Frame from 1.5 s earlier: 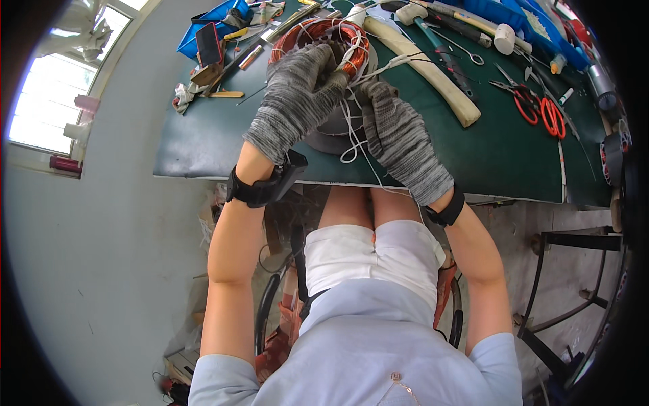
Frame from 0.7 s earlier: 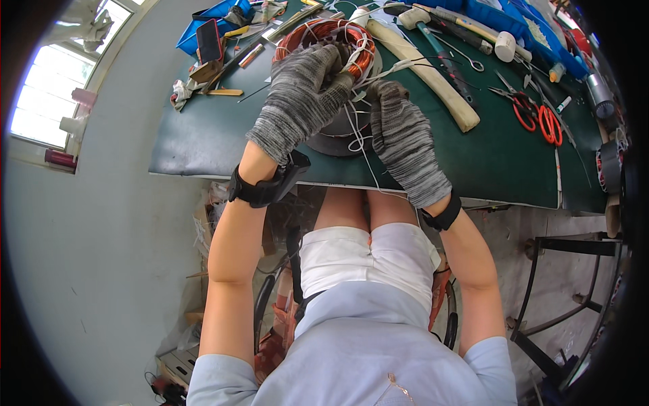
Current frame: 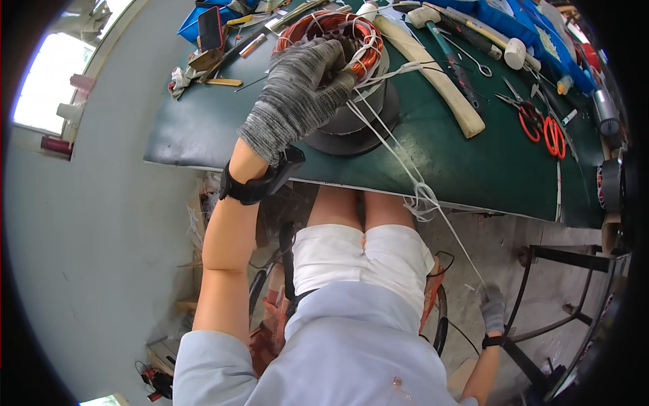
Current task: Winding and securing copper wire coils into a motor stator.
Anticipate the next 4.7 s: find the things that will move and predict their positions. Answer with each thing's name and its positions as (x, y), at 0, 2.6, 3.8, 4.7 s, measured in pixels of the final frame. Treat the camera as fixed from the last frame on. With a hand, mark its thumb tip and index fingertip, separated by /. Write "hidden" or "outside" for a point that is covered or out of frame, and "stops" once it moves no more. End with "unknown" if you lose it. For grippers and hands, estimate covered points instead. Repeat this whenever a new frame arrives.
motor stator with copper coils: (337, 71) (345, 70) (340, 72) (366, 82)
white lacing cord: (418, 191) (352, 168) hidden hidden
left hand: (353, 77)/(341, 75) (305, 81)/(312, 70) (402, 77)/(384, 52) (435, 92)/(422, 68)
right hand: (483, 299)/(486, 293) (512, 238)/(524, 228) (497, 182)/(514, 157) (410, 46)/(422, 49)

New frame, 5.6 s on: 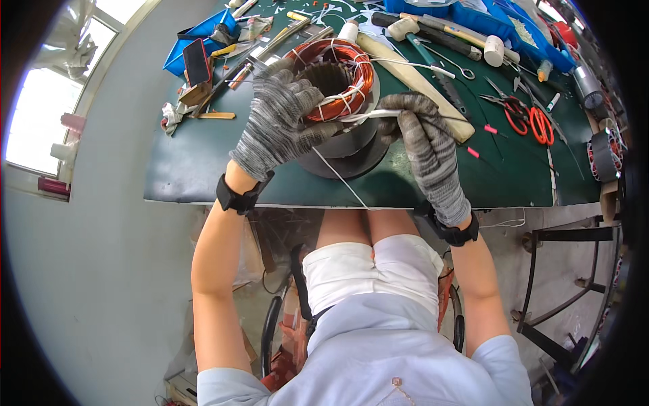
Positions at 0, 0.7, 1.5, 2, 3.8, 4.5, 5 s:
left hand: (332, 133)/(322, 96) (366, 205)/(374, 195) (370, 195)/(380, 195) (339, 182)/(337, 167) (314, 127)/(305, 119) (315, 122)/(286, 80) (316, 122)/(319, 97)
right hand: (404, 114)/(386, 105) (382, 181)/(362, 169) (366, 165)/(360, 168) (354, 149)/(352, 154) (354, 123)/(353, 112) (354, 124)/(354, 107) (346, 125)/(348, 110)

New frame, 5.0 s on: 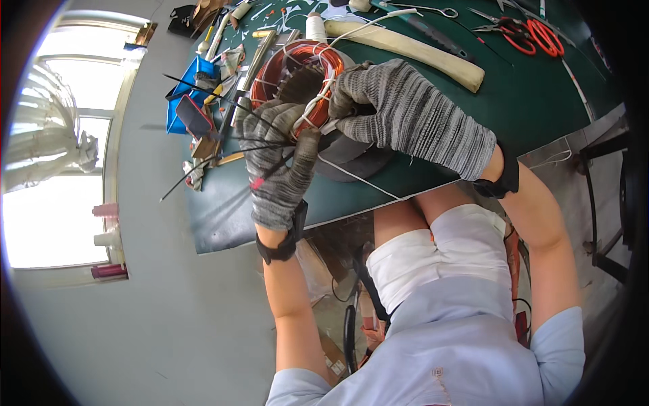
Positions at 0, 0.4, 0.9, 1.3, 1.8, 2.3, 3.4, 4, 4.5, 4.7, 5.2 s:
white lacing cord: (360, 180) (360, 180) (360, 180) (360, 180) (360, 180) (360, 180) (360, 180) (367, 171) (378, 174) (371, 178) (400, 156)
thin metal lacing needle: hidden hidden hidden hidden hidden hidden hidden (568, 145) (365, 129) (362, 135) hidden
left hand: (315, 136)/(306, 111) (322, 132)/(305, 121) (329, 130)/(312, 118) (329, 123)/(313, 118) (336, 121)/(323, 116) (341, 110)/(332, 110) (341, 177)/(335, 157) (309, 121)/(292, 109) (326, 120)/(301, 94) (332, 123)/(287, 85) (347, 121)/(291, 77)
right hand: (343, 129)/(339, 112) (350, 132)/(336, 109) (350, 118)/(344, 95) (339, 114)/(318, 92) (409, 1)/(390, 7) (403, 103)/(388, 94) (377, 138)/(363, 117) (571, 161)/(576, 152) (387, 144)/(387, 123) (377, 149)/(379, 122) (362, 106)/(326, 97)

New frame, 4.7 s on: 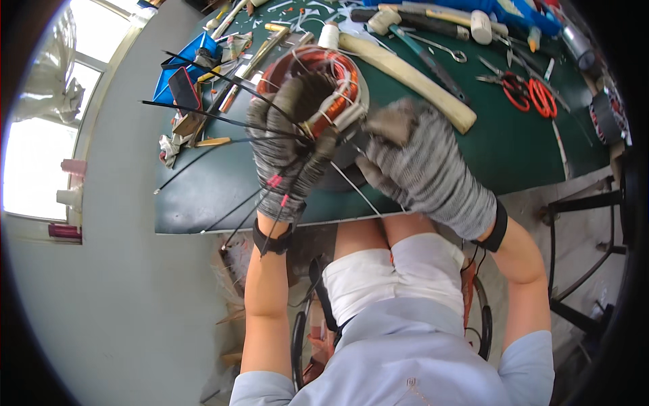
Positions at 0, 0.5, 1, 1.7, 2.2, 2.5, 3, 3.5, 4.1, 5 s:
white lacing cord: (357, 190) (385, 175) (370, 192) (434, 162) (388, 178) (467, 158) (365, 180) (373, 194) (414, 154) (334, 210)
left hand: (332, 130)/(304, 83) (346, 132)/(310, 76) (341, 131)/(310, 71) (342, 127)/(329, 92) (337, 120)/(331, 92) (347, 128)/(335, 91) (352, 127)/(343, 90) (346, 123)/(340, 90) (349, 134)/(338, 93) (341, 120)/(338, 90)
right hand: (367, 164)/(376, 140) (363, 121)/(331, 104) (408, 43)/(379, 29) (503, 250)/(497, 237) (455, 176)/(448, 154) (529, 236)/(525, 227) (438, 180)/(442, 160) (431, 244)/(430, 229) (477, 212)/(479, 211) (358, 264)/(360, 253)

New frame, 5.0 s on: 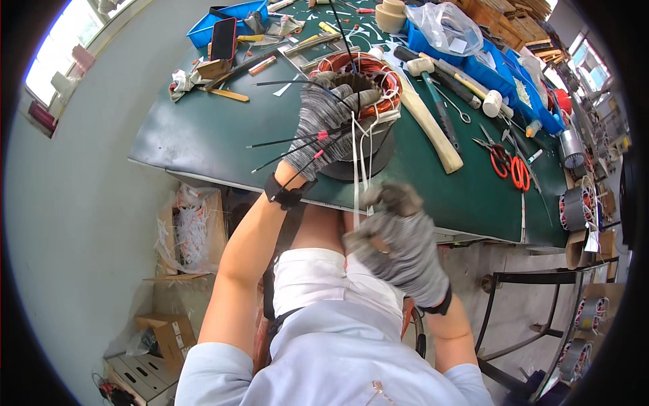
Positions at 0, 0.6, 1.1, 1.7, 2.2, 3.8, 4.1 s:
white lacing cord: (359, 173) (354, 164) (371, 181) (378, 230) (401, 170) (331, 173) (378, 214)
left hand: (367, 120)/(378, 97) (366, 120)/(379, 98) (363, 119)/(375, 96) (356, 125)/(359, 94) (368, 130)/(357, 103) (355, 119)/(350, 102) (358, 113)/(351, 98)
right hand: (350, 235)/(358, 222) (306, 254)/(301, 229) (450, 209)/(450, 190) (444, 332)/(447, 329) (376, 109)/(375, 103) (349, 225)/(331, 232) (432, 290)/(436, 280)

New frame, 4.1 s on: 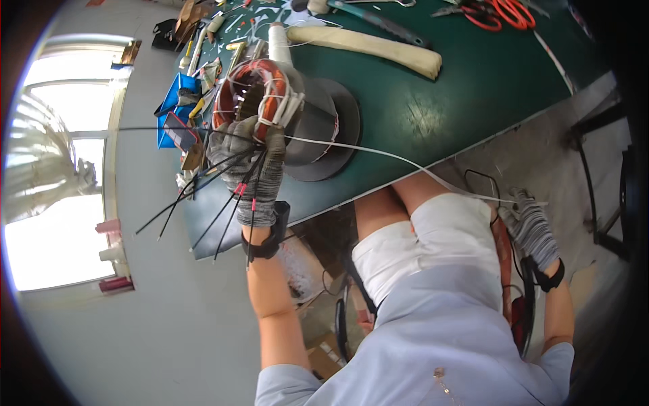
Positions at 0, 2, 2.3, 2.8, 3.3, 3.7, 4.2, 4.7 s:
white lacing cord: (406, 162) (426, 116) (348, 122) (423, 113) (346, 164) (372, 139) (315, 187) (341, 179)
left hand: (275, 123)/(259, 116) (295, 126)/(274, 124) (296, 117)/(275, 114) (298, 122)/(273, 122) (299, 125)/(274, 115) (302, 122)/(274, 111) (301, 124)/(272, 109) (301, 140)/(277, 131)
right hand: (506, 208)/(506, 192) (568, 230)/(567, 222) (420, 172)/(405, 150) (547, 180)/(543, 168) (245, 103)/(252, 88) (264, 99)/(274, 82) (289, 97)/(261, 100) (328, 151)/(326, 153)

